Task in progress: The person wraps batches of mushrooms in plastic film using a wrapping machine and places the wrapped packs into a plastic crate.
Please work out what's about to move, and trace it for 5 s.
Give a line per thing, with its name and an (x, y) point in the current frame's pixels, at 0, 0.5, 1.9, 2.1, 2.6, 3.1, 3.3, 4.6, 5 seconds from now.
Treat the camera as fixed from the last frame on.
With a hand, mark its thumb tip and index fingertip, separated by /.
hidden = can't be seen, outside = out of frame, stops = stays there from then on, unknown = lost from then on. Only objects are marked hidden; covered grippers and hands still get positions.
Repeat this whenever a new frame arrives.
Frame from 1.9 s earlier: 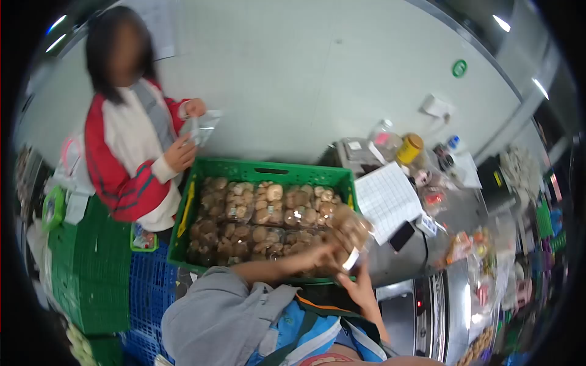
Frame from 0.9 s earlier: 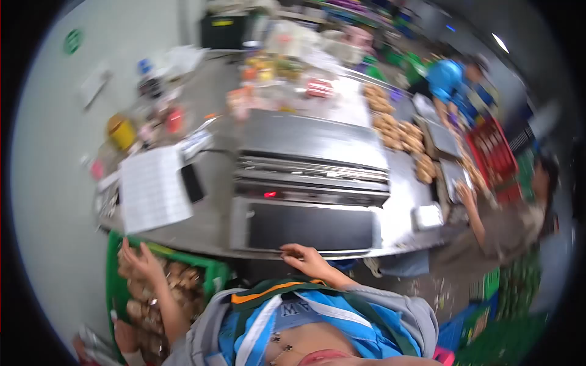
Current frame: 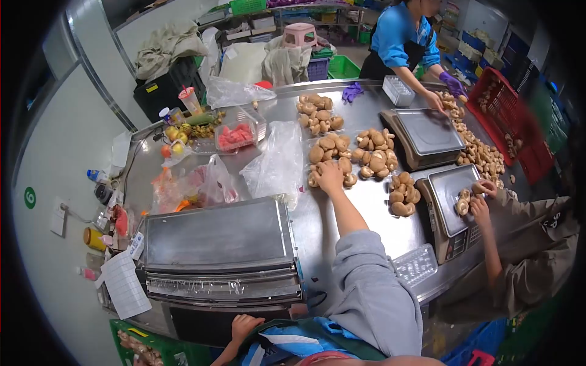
clear tray of brown mushrooms: (331, 174) (354, 273) (363, 265) (269, 246) (173, 254) (173, 254) (173, 254) (224, 344) (227, 352)
left hand: (263, 324)/(263, 321) (314, 331)/(316, 329) (351, 256)/(336, 240) (242, 236)/(237, 222) (147, 257)/(149, 245) (141, 285)/(144, 282) (101, 229)/(107, 227) (177, 331)/(179, 340) (219, 354)/(221, 361)
right hand: (315, 173)/(319, 167) (344, 267)/(355, 256) (377, 272)/(394, 257) (286, 251)/(312, 226) (197, 270)/(207, 245) (223, 292)/(224, 289) (176, 218)/(176, 218) (262, 342)/(264, 352) (252, 361)/(251, 365)

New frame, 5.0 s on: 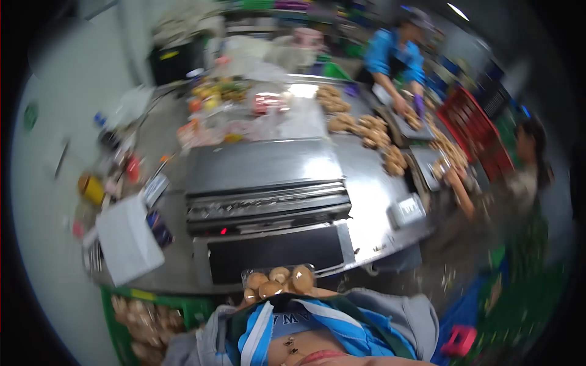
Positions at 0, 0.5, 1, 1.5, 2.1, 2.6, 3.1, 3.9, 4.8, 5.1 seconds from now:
clear tray of brown mushrooms: (277, 283) (260, 297) (139, 346) (138, 332) stops
clear tray of brown mushrooms: (394, 160) (394, 160) (394, 160) (394, 160) (394, 160) (394, 160) (394, 164) (376, 194) (250, 165) (247, 164)
left hand: (273, 282)/(275, 291) (243, 303)/(253, 298) (134, 354)/(134, 351) (120, 320)/(111, 321) (379, 240)/(382, 238) (393, 217)/(392, 215) (385, 212)/(384, 210) (378, 177)/(369, 172) (226, 161)/(220, 150) (199, 203)/(208, 197)
right hand: (306, 285)/(305, 292) (273, 296)/(264, 289) (199, 332)/(192, 324) (256, 292)/(253, 287) (402, 199)/(406, 194) (416, 203)/(418, 202) (395, 155)/(400, 150) (388, 192)/(395, 192) (275, 173)/(287, 154) (314, 193)/(302, 187)

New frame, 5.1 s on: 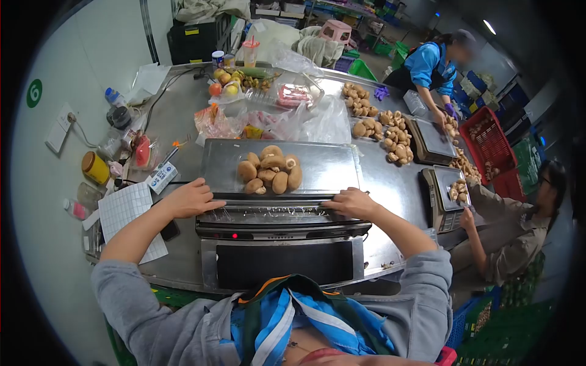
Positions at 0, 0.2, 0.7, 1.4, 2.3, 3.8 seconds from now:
clear tray of brown mushrooms: (269, 170) (269, 170) (271, 169) (268, 220) (280, 281) (145, 364)
left hand: (211, 208)/(222, 202) (227, 212)/(234, 205) (243, 139)/(245, 137) (239, 204)/(245, 195) (220, 278)/(227, 289) outside/(138, 362)
right hand: (337, 210)/(326, 202) (322, 214)/(319, 208) (297, 134)/(294, 132) (305, 196)/(297, 197) (332, 267)/(330, 277) (185, 357)/(173, 343)

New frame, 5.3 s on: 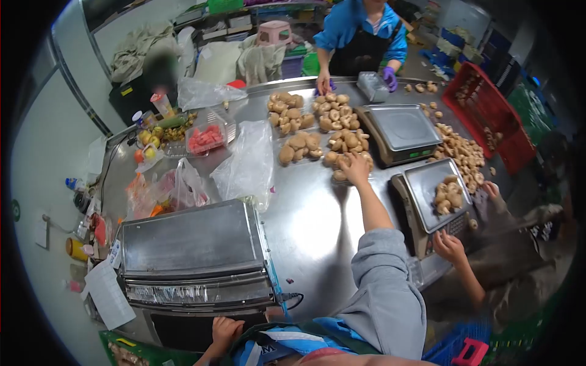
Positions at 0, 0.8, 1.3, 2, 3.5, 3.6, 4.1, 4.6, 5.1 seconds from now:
clear tray of brown mushrooms: (348, 167) (330, 273) (334, 279) (198, 247) (162, 256) (162, 256) (162, 256) (161, 255) (158, 285)
left hand: (241, 326)/(242, 323) (325, 293)/(312, 276) (322, 268)/(305, 255) (172, 225)/(167, 214) (122, 290)/(128, 289) (123, 291)/(127, 288) (127, 291)/(130, 288) (137, 230)/(139, 224) (131, 280)/(137, 280)
right hand: (341, 164)/(346, 155) (340, 270)/(355, 257) (348, 268)/(363, 255) (209, 228)/(227, 209) (209, 295)/(198, 287) (209, 294)/(199, 286) (203, 303)/(207, 299) (174, 222)/(177, 218) (179, 271)/(185, 272)

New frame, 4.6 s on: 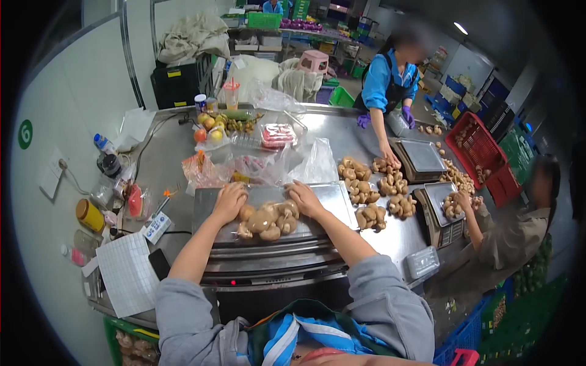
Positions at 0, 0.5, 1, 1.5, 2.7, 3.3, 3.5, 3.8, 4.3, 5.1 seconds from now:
clear tray of brown mushrooms: (267, 220) (271, 246) (280, 303) (285, 331) outside hidden hidden hidden hidden hidden
clear tray of brown mushrooms: (371, 217) (371, 217) (371, 217) (371, 217) (371, 217) (371, 217) (371, 217) (371, 217) (376, 238) (373, 204)
left hand: (241, 194)/(241, 190) (237, 242)/(238, 243) (244, 307)/(246, 309) (253, 335)/(256, 340) outside unknown
right hand: (293, 189)/(291, 188) (308, 227)/(303, 232) (316, 294)/(313, 295) (312, 324)/(305, 327) outside outside (267, 356)/(263, 348) (384, 225)/(385, 219) (382, 233)/(384, 226) (387, 207)/(396, 194)

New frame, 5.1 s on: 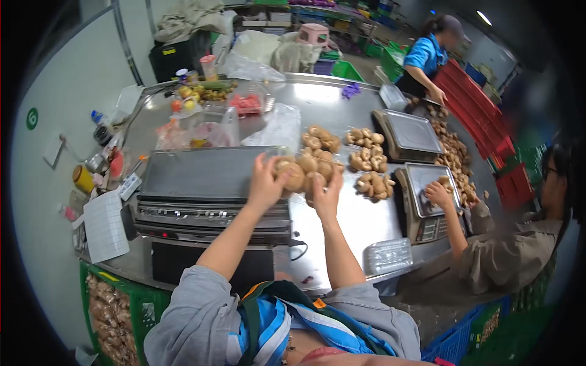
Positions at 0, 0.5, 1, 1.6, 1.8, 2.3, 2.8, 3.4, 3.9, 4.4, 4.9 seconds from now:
clear tray of brown mushrooms: (305, 173) (184, 177) (178, 177) (190, 177) (182, 192) (178, 250) (200, 293) (192, 332) (126, 327) outside outside
left hand: (288, 173)/(277, 159) (163, 169)/(161, 160) (147, 207)/(155, 204) (166, 152)/(169, 150) (159, 169)/(164, 173) (154, 238)/(158, 249) (167, 289)/(166, 292) (199, 321)/(217, 322) (129, 338)/(120, 327) (107, 364)/outside (110, 361)/(102, 365)
right hand: (313, 177)/(333, 163) (192, 180)/(214, 165) (223, 216)/(218, 209) (205, 152)/(208, 149) (199, 168)/(201, 170) (204, 234)/(203, 247) (244, 294)/(241, 305) (209, 320)/(204, 306) (149, 351)/(132, 319) (134, 358)/(128, 350) (134, 356)/(130, 349)

